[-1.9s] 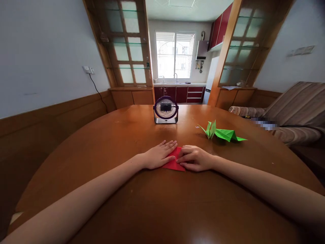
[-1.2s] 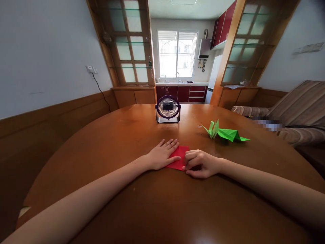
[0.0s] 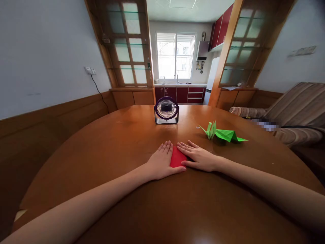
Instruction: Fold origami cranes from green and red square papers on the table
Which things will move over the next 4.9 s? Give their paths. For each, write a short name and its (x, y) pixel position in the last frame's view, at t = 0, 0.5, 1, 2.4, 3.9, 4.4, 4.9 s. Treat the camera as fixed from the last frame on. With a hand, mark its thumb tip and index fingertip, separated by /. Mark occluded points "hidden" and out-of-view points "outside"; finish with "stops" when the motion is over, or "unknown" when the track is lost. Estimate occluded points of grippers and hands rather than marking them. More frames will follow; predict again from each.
left hand: (184, 169)/(173, 145) (173, 162)/(169, 146) (164, 164)/(166, 146) (160, 158)/(161, 159) (157, 156)/(156, 154) (166, 156)/(172, 144) (175, 169)/(177, 149)
right hand: (182, 164)/(175, 147) (183, 166)/(176, 147) (183, 168)/(178, 145) (184, 157)/(183, 156) (184, 151)/(189, 154) stops

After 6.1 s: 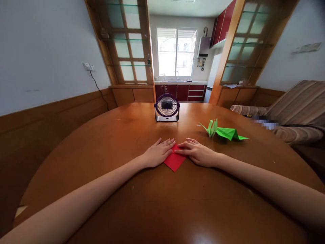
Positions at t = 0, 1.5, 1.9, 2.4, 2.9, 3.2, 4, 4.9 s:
left hand: (173, 150)/(177, 143) (160, 149)/(162, 143) (166, 153)/(168, 148) (170, 152)/(169, 149) (170, 148)/(169, 153) (169, 148)/(168, 147) (174, 152)/(175, 143) (160, 156)/(163, 142)
right hand: (187, 155)/(174, 153) (194, 152)/(191, 156) (183, 149)/(181, 143) (183, 147)/(182, 148) (181, 148)/(180, 150) (182, 150)/(177, 146) (182, 154)/(177, 155) (180, 159)/(168, 158)

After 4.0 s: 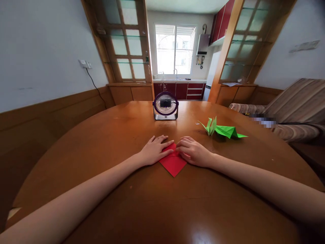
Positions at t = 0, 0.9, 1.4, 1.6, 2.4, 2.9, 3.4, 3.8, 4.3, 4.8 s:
red origami paper: (173, 157) (172, 158) (173, 157) (173, 158) (174, 157) (173, 155) (168, 152) (167, 141) (169, 156) (170, 154)
left hand: (173, 151)/(174, 141) (158, 155)/(161, 141) (157, 156)/(162, 141) (157, 156)/(162, 141) (168, 155)/(173, 152) (167, 153)/(171, 151) (165, 146)/(170, 145) (168, 147)/(166, 143) (163, 147)/(172, 143) (166, 153)/(171, 149)
right hand: (180, 152)/(175, 154) (178, 158)/(166, 156) (188, 158)/(181, 160) (193, 156)/(192, 162) (193, 154)/(191, 157) (191, 147)/(182, 139) (182, 154)/(175, 147) (179, 140)/(178, 143) (177, 146)/(178, 146) (177, 144)/(176, 141)

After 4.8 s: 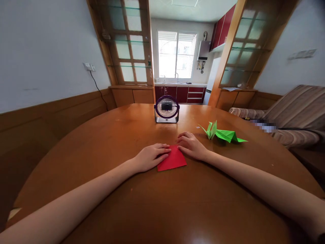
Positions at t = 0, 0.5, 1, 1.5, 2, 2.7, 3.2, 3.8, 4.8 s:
red origami paper: (171, 157) (169, 156) (170, 157) (169, 150) (169, 147) (169, 148) (170, 148) (170, 147) (168, 147)
left hand: (167, 156)/(173, 152) (165, 156)/(167, 152) (161, 165)/(165, 155) (159, 157)/(160, 157) (159, 152)/(154, 155) (157, 152)/(155, 151) (167, 153)/(173, 150) (174, 152)/(173, 143) (169, 140)/(170, 136)
right hand: (178, 147)/(177, 145) (180, 154)/(174, 154) (183, 159)/(176, 149) (182, 158)/(179, 155) (181, 150)/(184, 154) (181, 150)/(186, 152) (182, 150)/(186, 152) (182, 150)/(184, 151) (180, 148)/(180, 150)

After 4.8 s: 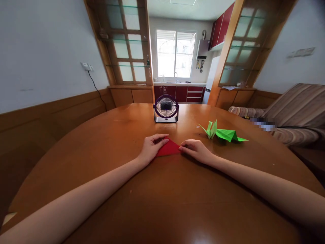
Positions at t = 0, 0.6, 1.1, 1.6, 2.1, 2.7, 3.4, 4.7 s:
left hand: (169, 140)/(169, 136) (166, 137)/(167, 137) (165, 144)/(166, 145) (168, 150)/(168, 151) (169, 153)/(169, 152) (169, 153)/(169, 150) (164, 161)/(169, 150) (158, 163)/(158, 154)
right hand: (180, 149)/(180, 150) (180, 147)/(176, 146) (179, 149)/(175, 148) (179, 151)/(178, 152) (178, 160)/(168, 159) (188, 158)/(182, 157) (191, 157)/(184, 157) (185, 155)/(184, 157)

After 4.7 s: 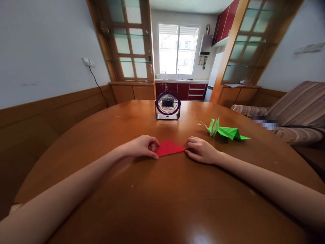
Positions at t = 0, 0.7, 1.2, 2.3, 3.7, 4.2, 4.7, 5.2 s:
red origami paper: (168, 148) (170, 149) (174, 143) (170, 142) (166, 148) (167, 149) (167, 151) (167, 152)
left hand: (159, 158)/(159, 150) (172, 155)/(172, 144) (169, 144)/(172, 144) (168, 143)/(171, 134) (171, 144)/(170, 137) (171, 141)/(171, 141) (169, 145)/(170, 140) (169, 153)/(174, 144)
right hand: (187, 152)/(186, 153) (181, 148)/(183, 149) (178, 147)/(178, 141) (173, 147)/(168, 134) (175, 146)/(173, 145) (176, 148)/(174, 145) (175, 150)/(172, 149) (176, 159)/(165, 161)

